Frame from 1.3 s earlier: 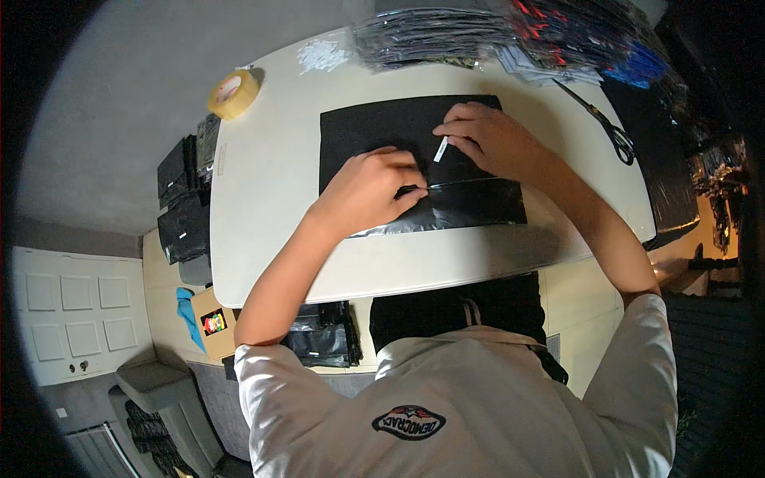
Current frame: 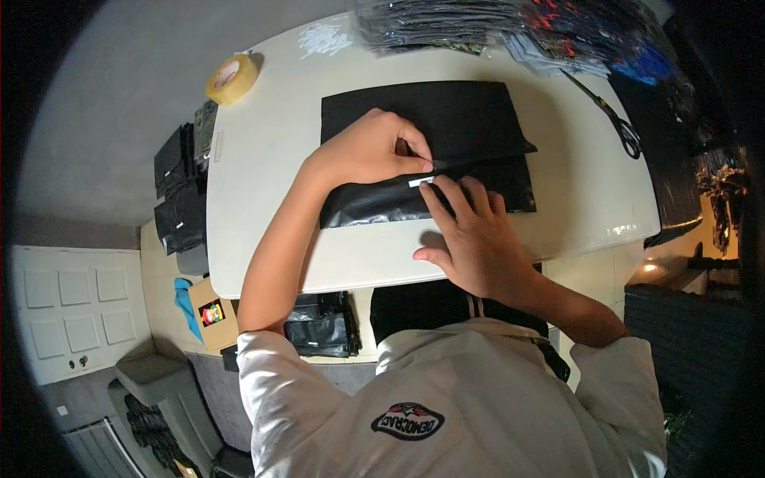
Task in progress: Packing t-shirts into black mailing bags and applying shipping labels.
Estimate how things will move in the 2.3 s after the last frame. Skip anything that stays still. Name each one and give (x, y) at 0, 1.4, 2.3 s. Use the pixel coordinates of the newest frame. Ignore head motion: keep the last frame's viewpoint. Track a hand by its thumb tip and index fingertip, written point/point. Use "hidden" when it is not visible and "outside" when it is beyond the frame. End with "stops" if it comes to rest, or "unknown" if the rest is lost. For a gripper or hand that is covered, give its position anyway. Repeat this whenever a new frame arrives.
right hand: (419, 259)/(433, 191) (440, 234)/(452, 184) (440, 230)/(451, 184)

